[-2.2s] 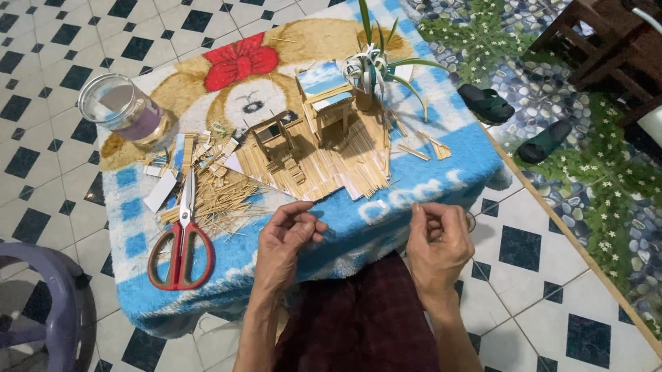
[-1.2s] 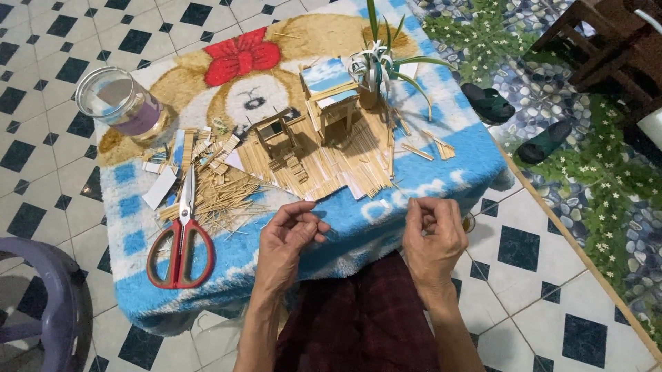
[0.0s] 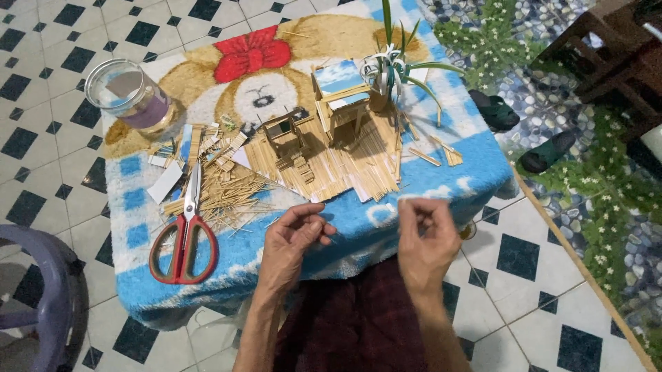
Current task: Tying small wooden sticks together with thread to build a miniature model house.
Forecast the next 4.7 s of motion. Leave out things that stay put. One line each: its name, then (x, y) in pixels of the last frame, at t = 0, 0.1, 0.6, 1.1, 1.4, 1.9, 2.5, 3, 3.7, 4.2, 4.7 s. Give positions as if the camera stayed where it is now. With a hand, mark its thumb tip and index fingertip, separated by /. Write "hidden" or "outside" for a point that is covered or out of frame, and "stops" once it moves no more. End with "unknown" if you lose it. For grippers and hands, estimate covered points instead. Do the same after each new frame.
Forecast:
thin wooden stick: (398, 194) (378, 218) (344, 253) (341, 250) (372, 219) (387, 211) (412, 199) (410, 199) (405, 192) stops
left hand: (320, 224)/(322, 207) (328, 232)/(331, 214) (335, 242)/(337, 250) (337, 242)/(339, 250) (306, 227)/(300, 214) (309, 225)/(305, 216) (310, 220)/(308, 215) (311, 220)/(307, 215) (312, 221)/(309, 216) stops
right hand: (402, 200)/(403, 207) (382, 224)/(385, 225) (352, 266)/(356, 255) (345, 260)/(345, 258) (377, 234)/(378, 230) (394, 226)/(397, 226) (422, 218)/(423, 217) (422, 217)/(421, 218) (413, 202)/(415, 205) (411, 198)/(412, 199) (415, 199)/(415, 194)

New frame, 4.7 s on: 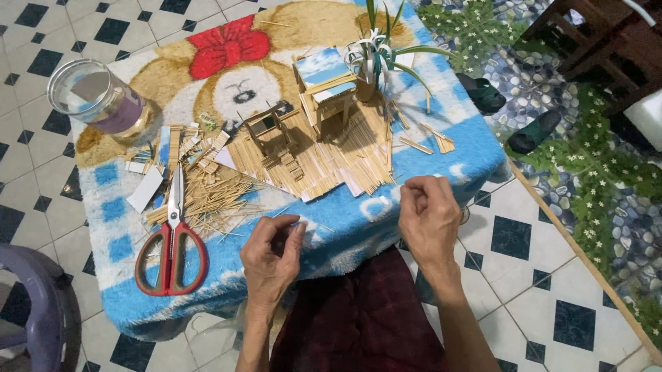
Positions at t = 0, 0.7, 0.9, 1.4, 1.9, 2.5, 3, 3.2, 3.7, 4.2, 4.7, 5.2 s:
red-handled scissors: (173, 229) (173, 229) (173, 229) (173, 229) (173, 229) (173, 229) (173, 229) (173, 229) (173, 229) (173, 229) (150, 231) (159, 229)
left hand: (304, 226)/(299, 219) (304, 226)/(298, 219) (304, 227)/(297, 219) (303, 227)/(298, 220) (305, 228)/(298, 220) (305, 228)/(298, 220) (304, 229)/(299, 220) (304, 229)/(299, 220) (304, 230)/(299, 222) (281, 249)/(278, 241) (162, 265)/(151, 250) (177, 268)/(117, 237)
right hand: (407, 191)/(407, 187) (400, 191)/(401, 193) (399, 191)/(401, 192) (398, 187)/(400, 187) (402, 194)/(403, 190) (399, 189)/(400, 187) (402, 192)/(401, 189) (402, 191)/(400, 187) (401, 192)/(401, 188) (387, 243)/(390, 236) (358, 275)/(357, 270) (346, 269)/(347, 266)

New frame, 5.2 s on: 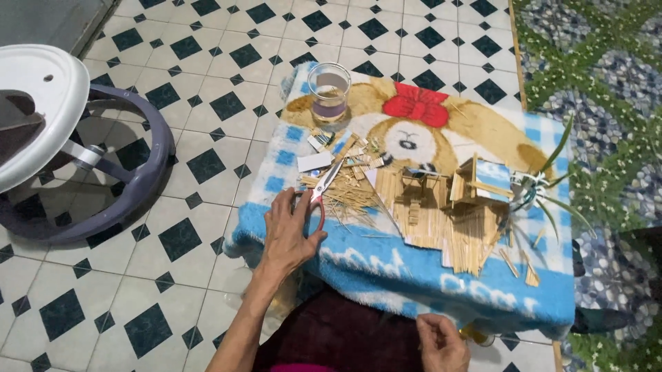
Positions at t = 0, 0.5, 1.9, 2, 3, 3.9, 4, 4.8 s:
red-handled scissors: (316, 197) (316, 200) (323, 155) stops
thin wooden stick: hidden (399, 309) (387, 301) (385, 300) (384, 301) hidden hidden (414, 252)
small wooden stick piece: hidden hidden hidden hidden hidden (359, 219) (370, 236) (381, 239)
left hand: (324, 237)/(309, 191) (319, 230)/(307, 184) (313, 168)/(315, 145) (318, 178)/(321, 165) (329, 195)/(329, 192) (359, 229)/(360, 220) (366, 246)/(368, 239) (379, 240)/(380, 237)
right hand: (420, 326)/(421, 324) (407, 313)/(408, 312) (399, 304)/(398, 304) (395, 301)/(394, 301) (393, 307)/(392, 306) (384, 260)/(386, 245) (384, 243)/(388, 223) (417, 259)/(418, 257)

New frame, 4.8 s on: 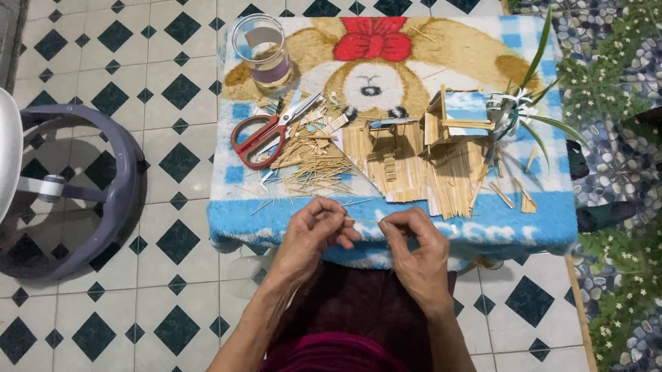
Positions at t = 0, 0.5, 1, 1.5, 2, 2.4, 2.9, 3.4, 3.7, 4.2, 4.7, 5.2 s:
thin wooden stick: (379, 221) (395, 229) (406, 243) (499, 247) (491, 237) (489, 237) (488, 236) (487, 233) (488, 231) (489, 233) (488, 226) (488, 222)
small wooden stick piece: (342, 214) (384, 222) (400, 231) (362, 214) stops
left hand: (339, 216)/(342, 211) (380, 228)/(388, 217) (396, 230)/(399, 229) (358, 208)/(361, 212) (357, 208)/(358, 212) (358, 208)/(360, 212) (357, 208)/(358, 212) (356, 208)/(358, 211) (358, 209)/(359, 213) (360, 211)/(361, 211) stops
right hand: (383, 228)/(384, 226) (400, 240)/(400, 233) (410, 253)/(410, 254) (500, 258)/(500, 259) (497, 253)/(496, 257) (495, 254)/(495, 258) (496, 250)/(496, 254) (495, 245)/(495, 252) (495, 241)/(495, 248) (496, 244)/(496, 248) (494, 237)/(494, 242) (491, 232)/(494, 238)

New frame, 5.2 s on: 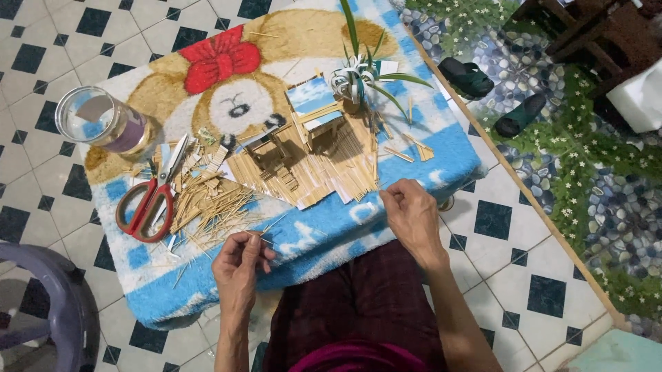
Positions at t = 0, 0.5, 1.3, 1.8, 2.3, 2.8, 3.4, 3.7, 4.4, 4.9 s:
thin wooden stick: (378, 187) (381, 189) (378, 189) (378, 190) (379, 188) (379, 190) (381, 190) (376, 208) (326, 253) (371, 226)
small wooden stick piece: (264, 240) (265, 239) (265, 241) (264, 240) (266, 242) (265, 241) (266, 241) (280, 241) (319, 243) (304, 234)
left hand: (257, 239)/(259, 236) (257, 238)/(260, 235) (258, 240)/(260, 236) (257, 240)/(260, 236) (259, 241)/(262, 237) (258, 240)/(261, 236) (259, 240)/(262, 236) (268, 242)/(273, 236) (318, 249)/(322, 245) (298, 241)/(304, 229)
right hand: (384, 195)/(390, 199) (386, 199)/(388, 196) (385, 198)/(386, 195) (386, 198)/(387, 197) (386, 199)/(385, 195) (386, 199)/(386, 198) (388, 199)/(388, 196) (377, 218)/(378, 215) (331, 262)/(329, 260) (377, 240)/(377, 237)

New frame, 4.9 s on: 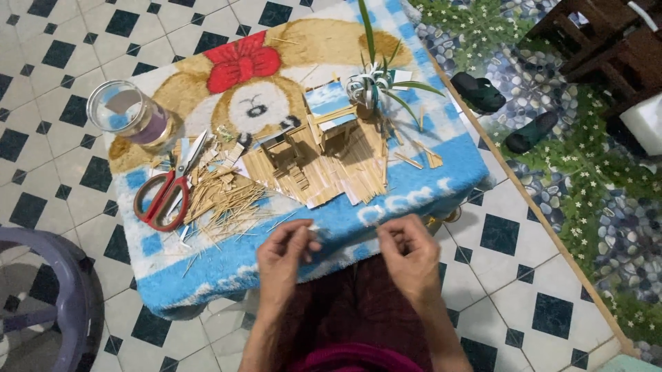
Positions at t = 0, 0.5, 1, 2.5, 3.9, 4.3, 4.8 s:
thin wooden stick: (375, 223) (384, 211) (395, 201) (389, 192) (387, 190) (384, 185) (385, 191)
small wooden stick piece: (310, 227) (278, 223) stops
left hand: (304, 233)/(310, 222) (271, 227)/(275, 217) stops
right hand: (380, 237)/(380, 234) (391, 224)/(392, 225) (400, 214)/(402, 215) (395, 203)/(397, 206) (393, 198)/(394, 196) (389, 195)/(389, 192) (390, 199)/(392, 197)

